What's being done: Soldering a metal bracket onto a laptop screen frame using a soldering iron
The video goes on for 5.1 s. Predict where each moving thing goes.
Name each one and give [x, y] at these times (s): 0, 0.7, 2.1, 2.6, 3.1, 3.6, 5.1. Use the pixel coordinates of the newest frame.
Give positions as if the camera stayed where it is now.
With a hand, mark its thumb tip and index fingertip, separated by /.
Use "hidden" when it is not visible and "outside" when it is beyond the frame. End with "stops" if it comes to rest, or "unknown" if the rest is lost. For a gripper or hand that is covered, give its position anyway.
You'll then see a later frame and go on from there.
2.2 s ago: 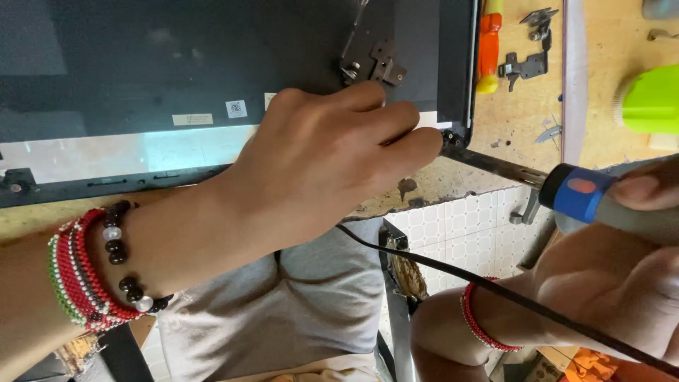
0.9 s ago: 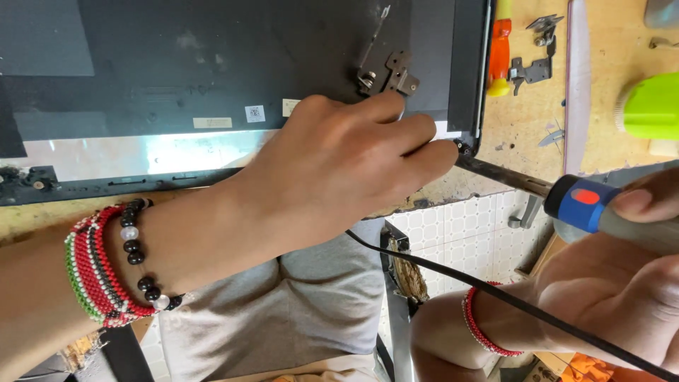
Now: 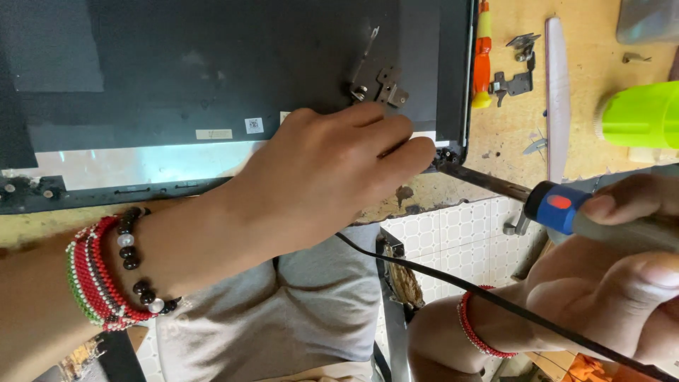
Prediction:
left hand: [371, 152]/[409, 147] [391, 170]/[407, 162] [384, 164]/[383, 167] [399, 162]/[393, 159] [395, 164]/[395, 157] [396, 170]/[394, 165] [393, 173]/[391, 168]
right hand: outside/[608, 223] outside/[629, 222] outside/[630, 233] outside/[623, 234] outside/[617, 230] outside/[615, 242] outside/[608, 254]

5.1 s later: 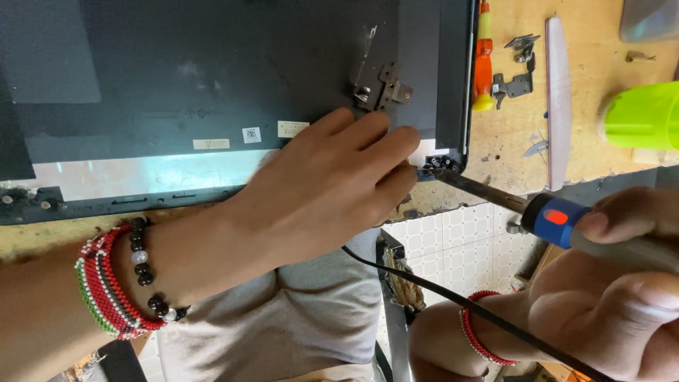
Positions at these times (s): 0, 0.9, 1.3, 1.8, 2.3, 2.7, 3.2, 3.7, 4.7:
blue and grey soldering iron: [556, 221] [553, 218] [552, 219] [554, 218] [561, 218] [565, 215] [570, 210] stops
left hand: [390, 176]/[388, 171] [384, 184]/[389, 176] [382, 182]/[389, 177] [384, 180]/[388, 176] [392, 178]/[397, 168] [385, 176]/[388, 169] [382, 173]/[391, 167] [380, 172]/[389, 168] [380, 166]/[395, 159]
right hand: outside/[608, 258] outside/[620, 240] [677, 282]/[604, 245] outside/[605, 244] outside/[616, 261] outside/[631, 240] outside/[623, 220] outside/[633, 216] outside/[671, 221]

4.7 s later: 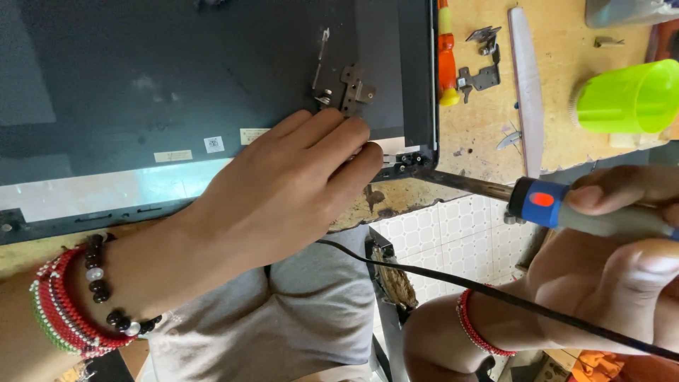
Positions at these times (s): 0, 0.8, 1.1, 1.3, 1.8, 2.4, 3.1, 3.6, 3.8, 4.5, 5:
blue and grey soldering iron: [539, 203] [535, 203] [532, 203] [531, 204] [531, 203] [534, 199] [535, 199] [536, 200] [580, 215] [531, 203] [531, 202]
right hand: [671, 244]/[634, 206] [665, 251]/[636, 202] [660, 253]/[646, 212] [658, 249]/[637, 212] [662, 249]/[655, 214] [658, 232]/[652, 203] [656, 228]/[654, 205] [658, 234]/[618, 202] [676, 267]/[637, 224] [664, 250]/[653, 205] [659, 245]/[649, 212]

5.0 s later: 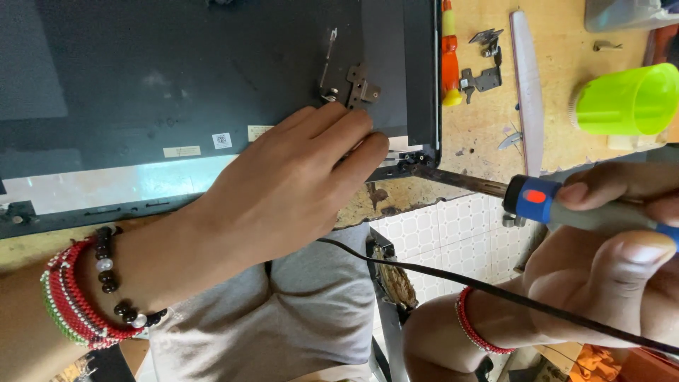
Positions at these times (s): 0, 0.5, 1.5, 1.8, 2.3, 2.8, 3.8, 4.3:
blue and grey soldering iron: [534, 199] [539, 200] [536, 200] [536, 200] outside outside [591, 161] [580, 146]
metal hinge bracket: [354, 87] [354, 87] [354, 87] [354, 87] [354, 87] [374, 120] [445, 206] [448, 206]
black metal tweezers: [389, 160] [390, 160] [391, 159] [391, 159] [318, 46] [369, 65] hidden hidden
left hand: [344, 158]/[375, 148] [355, 158]/[376, 148] [347, 156]/[377, 149] [346, 157]/[377, 147] [352, 72]/[303, 48] [356, 85]/[347, 107] [447, 221]/[448, 185] [436, 230]/[437, 201]
right hand: [658, 240]/[648, 209] [667, 248]/[659, 208] [665, 242]/[642, 208] [674, 252]/[644, 211] outside [578, 216]/[606, 224] [455, 251]/[490, 225] [487, 207]/[487, 205]

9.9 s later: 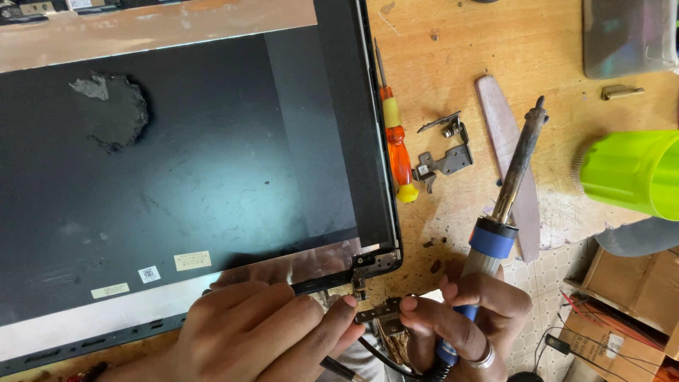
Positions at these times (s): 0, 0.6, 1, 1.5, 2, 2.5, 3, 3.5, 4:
blue and grey soldering iron: [492, 240] [492, 239] [493, 239] [494, 238] [502, 246] [649, 373] outside outside outside
metal hinge bracket: [370, 300] [370, 300] [371, 299] [370, 298] [373, 300] [269, 199] stops
black metal tweezers: [339, 368] [339, 367] [340, 367] [340, 367] [340, 372] [245, 249] [323, 281] [325, 279] [327, 276]
left hand: [362, 322]/[340, 306] [361, 320]/[342, 304] [363, 320]/[344, 304] [362, 321]/[341, 303] [358, 322]/[341, 311] [261, 246]/[240, 205] [312, 302]/[323, 263] [305, 281]/[314, 273] [302, 274]/[313, 271]
right hand: [401, 301]/[409, 299] [402, 303]/[408, 300] [403, 297]/[408, 296] [402, 296]/[408, 298] [423, 299]/[409, 311] outside outside outside outside

